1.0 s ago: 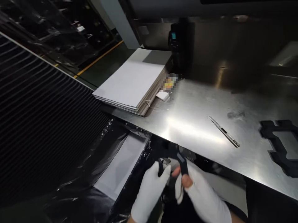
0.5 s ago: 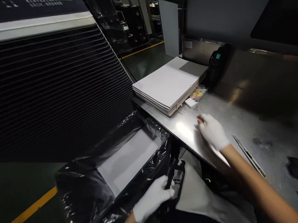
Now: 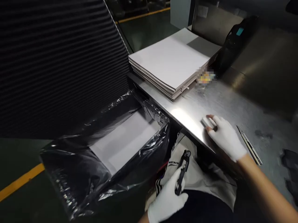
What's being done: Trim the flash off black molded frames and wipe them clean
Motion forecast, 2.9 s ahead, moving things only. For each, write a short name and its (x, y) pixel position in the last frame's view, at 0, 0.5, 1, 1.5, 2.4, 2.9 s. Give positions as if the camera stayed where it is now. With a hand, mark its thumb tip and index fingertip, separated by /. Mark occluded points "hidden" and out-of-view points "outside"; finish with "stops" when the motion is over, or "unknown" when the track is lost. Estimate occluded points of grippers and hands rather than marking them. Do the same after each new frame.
black molded frame: (183, 172) (188, 179) (190, 176) (190, 176) (192, 170) (195, 172)
white sponge block: (207, 123) (200, 164) (196, 175) (198, 173) (194, 185) (193, 194)
left hand: (186, 199)/(189, 179) (189, 198)/(192, 189) (191, 195)/(193, 189) (190, 194)/(193, 190) (193, 203)/(192, 168) (199, 206)/(196, 168)
right hand: (207, 129)/(205, 119) (203, 179)/(195, 159) (203, 181)/(195, 162) (203, 181)/(196, 161) (194, 200)/(185, 178) (198, 199)/(188, 181)

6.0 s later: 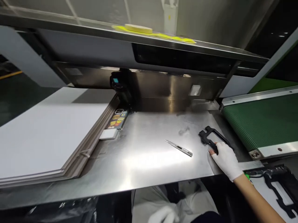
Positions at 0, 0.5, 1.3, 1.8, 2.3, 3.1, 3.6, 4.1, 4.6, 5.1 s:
black molded frame: (215, 141) (205, 161) outside (173, 222) outside outside outside (173, 196) (182, 152) (184, 151)
metal utility knife: (180, 148) (178, 145) outside outside outside outside outside (213, 166) (184, 170) (188, 157)
right hand: (211, 148)/(213, 144) (177, 153)/(176, 151) outside outside outside outside outside (206, 166)/(208, 176) (179, 169)/(176, 167) (190, 157)/(186, 159)

